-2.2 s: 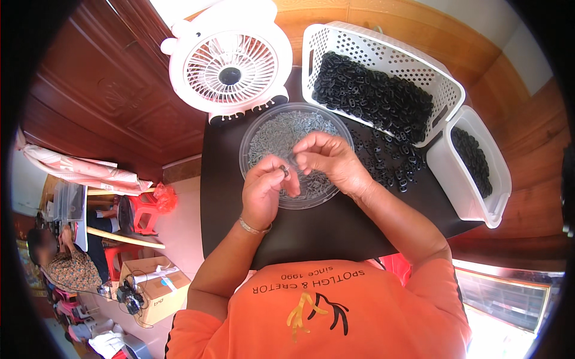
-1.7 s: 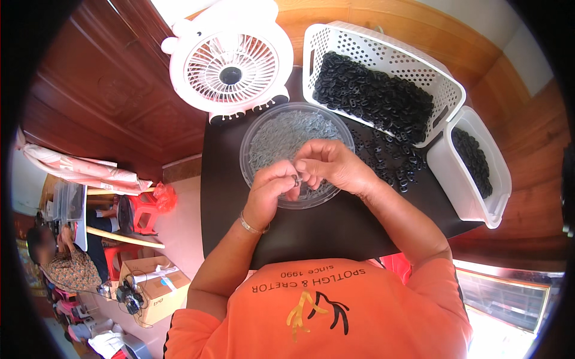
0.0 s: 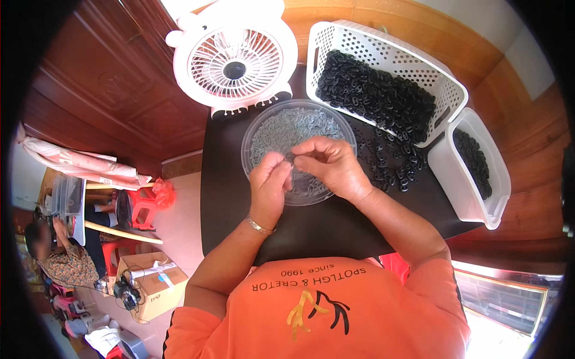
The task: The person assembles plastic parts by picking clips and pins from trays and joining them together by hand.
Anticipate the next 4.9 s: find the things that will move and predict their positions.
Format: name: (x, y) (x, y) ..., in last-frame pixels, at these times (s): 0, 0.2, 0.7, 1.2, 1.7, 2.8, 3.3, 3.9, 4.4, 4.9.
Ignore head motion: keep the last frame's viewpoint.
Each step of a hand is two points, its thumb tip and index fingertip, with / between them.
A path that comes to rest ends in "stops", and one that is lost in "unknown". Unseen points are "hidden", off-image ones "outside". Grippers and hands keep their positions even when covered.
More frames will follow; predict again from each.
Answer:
black plastic clip half: (291, 156) (290, 155) (294, 162) (294, 165) (296, 168) hidden hidden hidden hidden hidden
black plastic ring clip: hidden hidden hidden hidden hidden hidden hidden (328, 161) (288, 160) (283, 156)
left hand: (285, 163)/(289, 169) (283, 162)/(288, 167) (285, 163)/(293, 168) (284, 161)/(295, 167) (283, 166)/(293, 174) (285, 164)/(297, 169) (286, 162)/(297, 168) (297, 166)/(308, 175) (283, 156)/(287, 164) (282, 154)/(288, 161)
right hand: (298, 162)/(295, 155) (294, 169)/(292, 154) (295, 175)/(294, 157) (293, 176)/(292, 157) (293, 177)/(291, 162) (401, 152)/(402, 147) (375, 148)/(378, 145) (331, 160)/(329, 158) (292, 166)/(293, 156) (295, 158)/(287, 151)

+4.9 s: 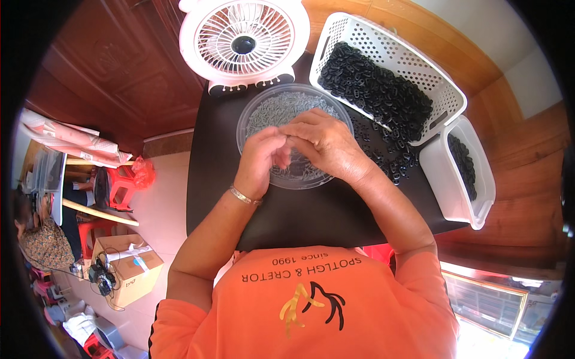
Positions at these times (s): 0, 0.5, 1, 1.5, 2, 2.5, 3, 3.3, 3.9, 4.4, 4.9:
black plastic ring clip: (283, 137) (279, 132) (280, 136) (293, 144) (296, 144) (298, 145) (299, 147) (298, 147) (299, 154) (300, 159) (297, 150)
left hand: (281, 136)/(286, 143) (273, 131)/(280, 136) (273, 134)/(281, 139) (286, 142)/(292, 148) (293, 146)/(296, 155) (295, 147)/(295, 156) (295, 146)/(296, 156) (296, 148)/(296, 157) (302, 157)/(299, 166) (299, 163)/(300, 170) (294, 151)/(294, 160)
right hand: (296, 140)/(289, 132) (300, 163)/(300, 159) (308, 146)/(308, 144) (310, 143)/(307, 136) (306, 148)/(304, 143) (309, 148)/(309, 145) (310, 150)/(309, 147) (310, 152)/(309, 149) (312, 157)/(309, 153) (322, 153)/(319, 146) (384, 156)/(385, 150)

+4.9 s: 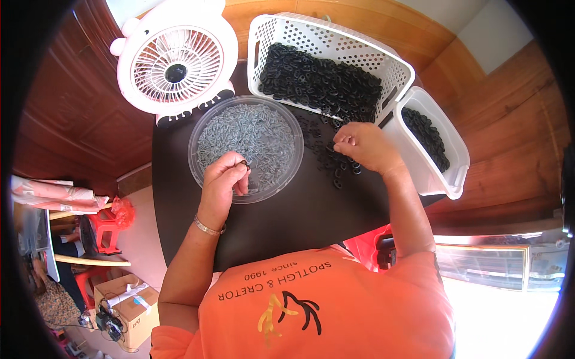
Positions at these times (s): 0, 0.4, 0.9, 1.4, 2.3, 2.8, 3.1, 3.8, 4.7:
left hand: (242, 165)/(246, 174) (241, 165)/(246, 173) (236, 163)/(246, 169) (249, 166)/(253, 170) (230, 160)/(239, 167) (230, 157)/(238, 164) (231, 159)/(240, 163) (241, 163)/(247, 170) (239, 161)/(245, 168)
right hand: (339, 147)/(339, 141) (326, 147)/(328, 140) (258, 151)/(252, 152) (254, 151)/(252, 154) (255, 160)/(251, 159) (256, 158)/(252, 155) (255, 161)/(248, 154) (260, 156)/(248, 148) (253, 161)/(249, 154)

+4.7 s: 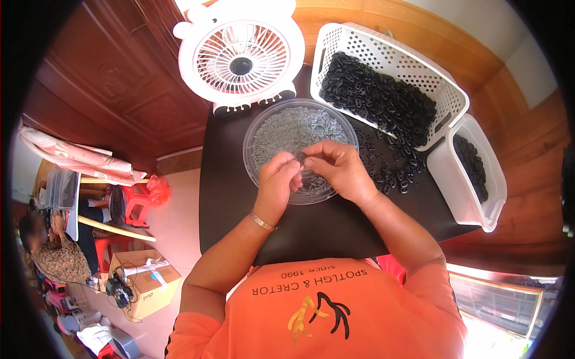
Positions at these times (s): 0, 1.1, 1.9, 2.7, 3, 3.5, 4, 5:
black plastic ring clip: (299, 159) (303, 167) (303, 171) (303, 168) (304, 166) (306, 162) (308, 160) (302, 165)
black plastic clip half: (301, 156) (304, 167) (304, 171) (303, 168) (304, 166) (306, 163) (308, 160) (302, 165)
left hand: (295, 163)/(299, 170) (290, 161)/(303, 167) (290, 166)/(300, 178) (287, 163)/(298, 167) (283, 157)/(290, 157) (271, 148)/(278, 149) (283, 152)/(289, 156) (295, 166)/(301, 168)
right hand: (308, 165)/(305, 157) (298, 178)/(299, 155) (299, 183)/(298, 161) (298, 178)/(294, 160) (312, 153)/(307, 147) (309, 182)/(308, 175) (312, 156)/(303, 158) (304, 177)/(303, 159)

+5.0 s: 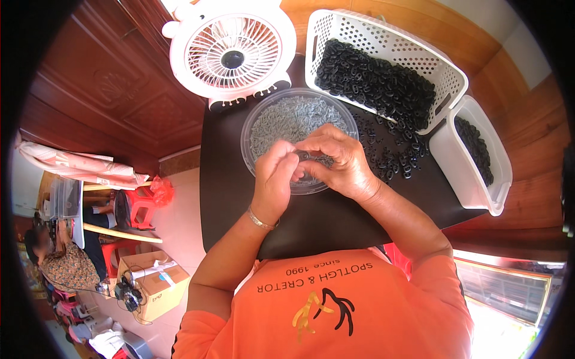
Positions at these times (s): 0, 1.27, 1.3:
black plastic ring clip: (301, 153) (313, 149) (324, 143)
black plastic clip half: (301, 153) (313, 149) (324, 143)
right hand: (303, 165)/(301, 147) (317, 160)/(322, 140) (323, 156)/(328, 136)

